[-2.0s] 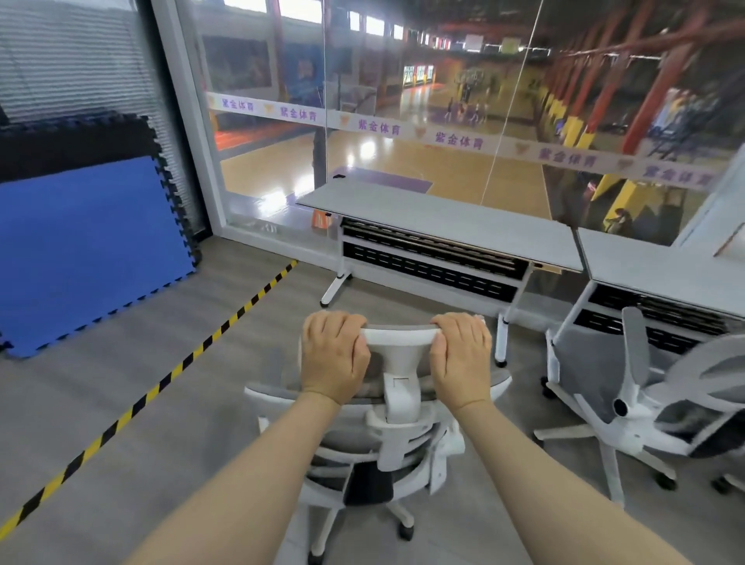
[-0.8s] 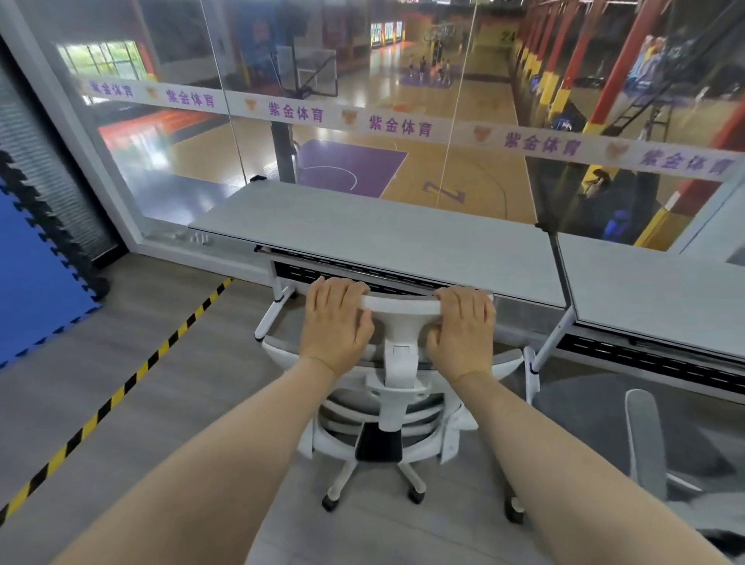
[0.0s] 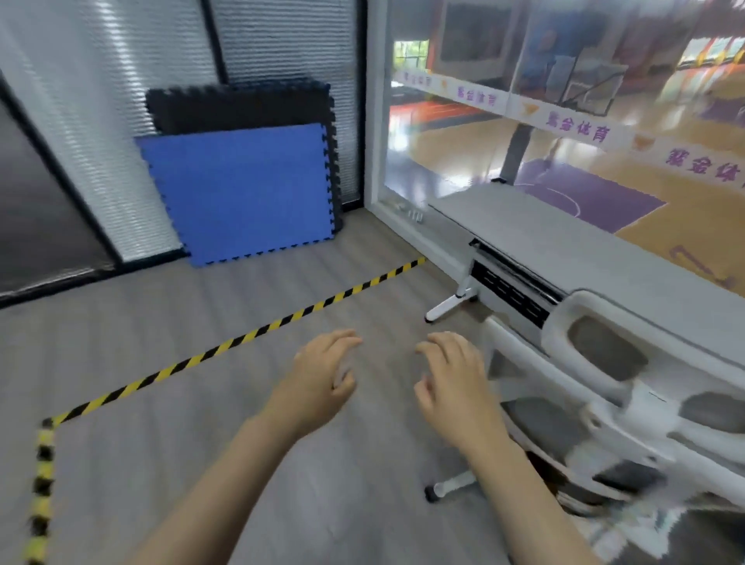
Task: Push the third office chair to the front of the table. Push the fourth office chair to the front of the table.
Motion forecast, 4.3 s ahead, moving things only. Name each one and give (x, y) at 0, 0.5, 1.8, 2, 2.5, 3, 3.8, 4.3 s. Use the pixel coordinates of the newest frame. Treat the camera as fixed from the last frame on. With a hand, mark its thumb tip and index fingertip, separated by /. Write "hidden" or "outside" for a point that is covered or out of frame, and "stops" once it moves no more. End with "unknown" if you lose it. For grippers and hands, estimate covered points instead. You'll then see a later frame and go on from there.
left hand: (351, 370)/(360, 341) outside unknown
right hand: (426, 380)/(419, 358) outside unknown

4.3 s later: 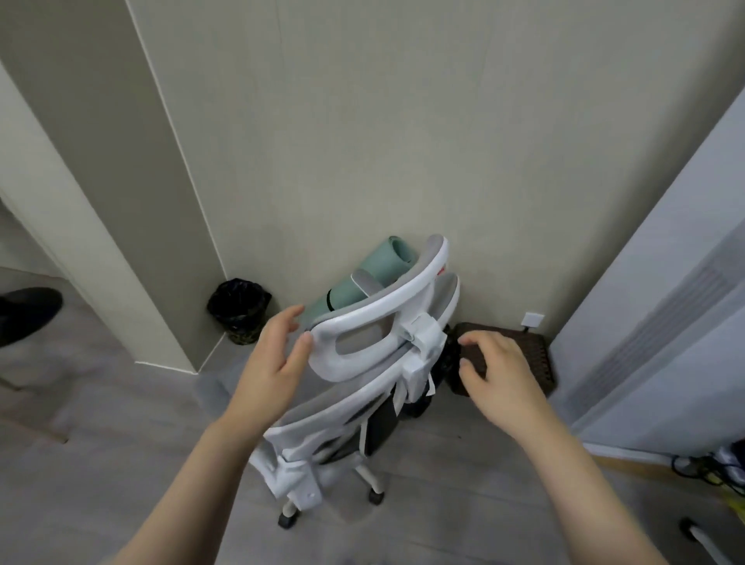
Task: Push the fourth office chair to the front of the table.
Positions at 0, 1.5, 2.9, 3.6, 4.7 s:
white office chair with grey mesh: (349, 390) (292, 465) outside hidden hidden
left hand: (308, 334)/(306, 307) (73, 543)/(131, 564) unknown
right hand: (464, 362)/(459, 343) (274, 420)/(268, 427) unknown

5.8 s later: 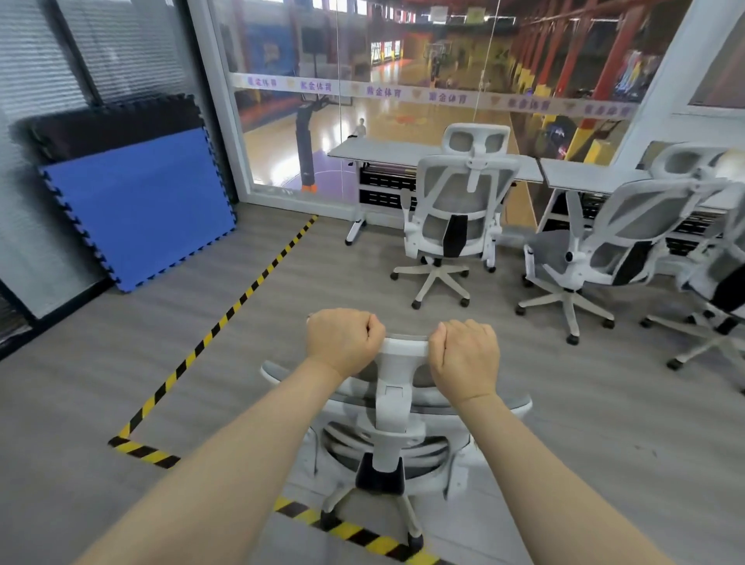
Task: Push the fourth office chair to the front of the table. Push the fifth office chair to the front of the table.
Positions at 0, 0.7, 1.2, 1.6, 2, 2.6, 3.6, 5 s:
white office chair with grey mesh: (390, 437) (384, 234) (370, 185) (362, 161) (358, 144) (356, 132) (313, 145) hidden
left hand: (364, 317)/(348, 342) (355, 187)/(355, 201) (350, 159)/(350, 157) (347, 139)/(347, 136) (341, 128)/(340, 125) (337, 125)/(334, 112) (253, 180)/(244, 184) outside
right hand: (448, 323)/(445, 347) (398, 194)/(395, 204) (379, 164)/(382, 156) (372, 143)/(374, 137) (363, 130)/(365, 127) (361, 125)/(358, 113) (269, 166)/(261, 168) outside

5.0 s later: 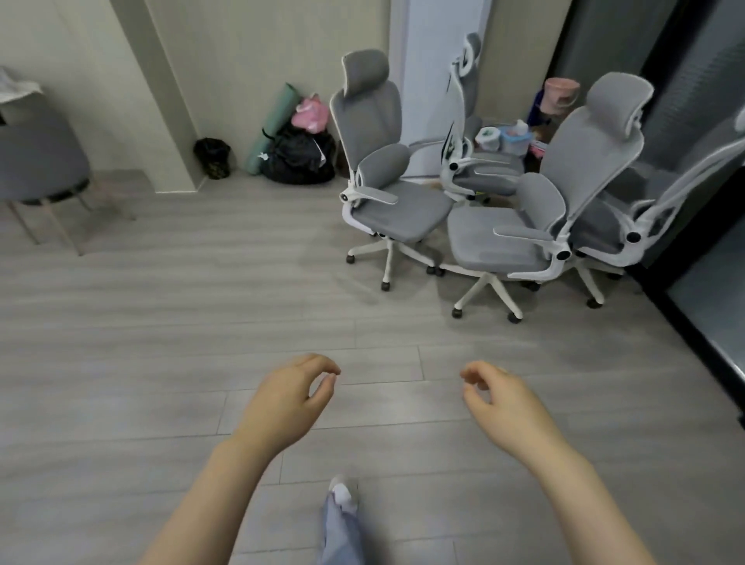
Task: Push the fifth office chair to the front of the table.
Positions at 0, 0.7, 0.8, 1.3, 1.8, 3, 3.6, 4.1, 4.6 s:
white office chair with grey mesh: (384, 175) (384, 175) (384, 175) (384, 175) (384, 175) (378, 178) (377, 183) (370, 192) (360, 212)
left hand: (334, 375)/(340, 375) (321, 193)/(325, 195) (321, 179)/(325, 181) (311, 133)/(314, 138) (283, 98)/(287, 101) (372, 46)/(380, 42) (361, 45)/(358, 55) (344, 52)/(343, 63) (327, 63)/(328, 74)
right hand: (465, 387)/(459, 378) (401, 197)/(398, 195) (396, 183)/(395, 181) (362, 131)/(361, 132) (339, 91)/(338, 90) (349, 48)/(364, 44) (340, 52)/(350, 63) (326, 63)/(327, 84) (309, 86)/(307, 92)

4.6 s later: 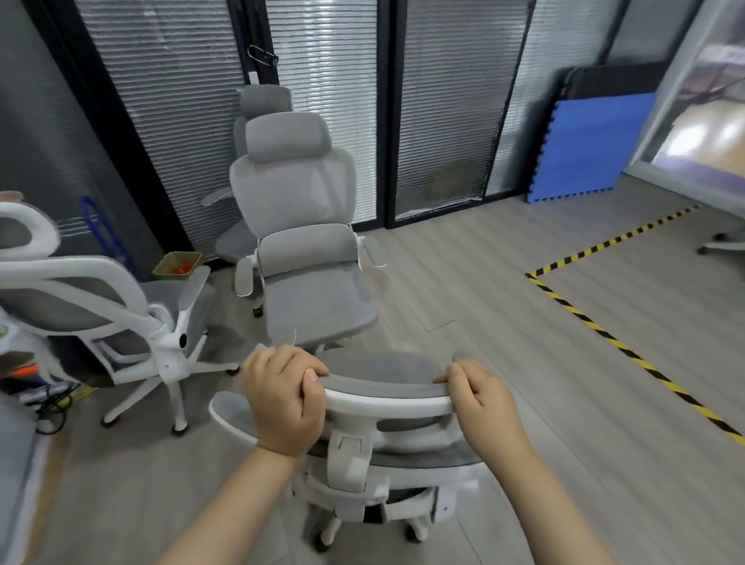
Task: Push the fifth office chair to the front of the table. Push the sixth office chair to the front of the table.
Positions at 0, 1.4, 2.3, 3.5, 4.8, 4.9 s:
white office chair with grey mesh: (367, 437) (626, 384) (694, 299) (744, 221) hidden hidden
left hand: (304, 363)/(319, 375) (665, 199)/(668, 215) outside outside (573, 165)/(563, 162) (567, 167)/(556, 167)
right hand: (452, 366)/(441, 394) outside outside outside (588, 156)/(579, 154) (573, 162)/(565, 159)

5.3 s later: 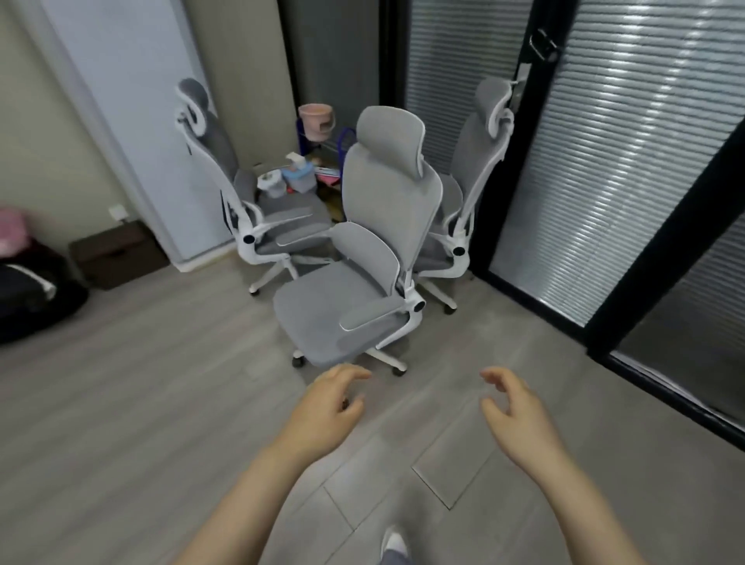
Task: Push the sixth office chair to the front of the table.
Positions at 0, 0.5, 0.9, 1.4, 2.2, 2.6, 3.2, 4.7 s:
white office chair with grey mesh: (367, 256) (367, 256) (367, 256) (367, 256) (365, 258) (337, 279) (287, 321) outside
left hand: (365, 396)/(373, 378) (342, 272)/(346, 264) (348, 202)/(351, 198) (399, 146)/(393, 133) (411, 161)/(398, 134) (365, 181)/(363, 160) (252, 250)/(249, 233) outside
right hand: (485, 398)/(479, 374) (432, 262)/(430, 252) (417, 199)/(415, 191) (427, 132)/(425, 125) (384, 122)/(376, 113) (355, 130)/(351, 120) (284, 173)/(306, 181) outside

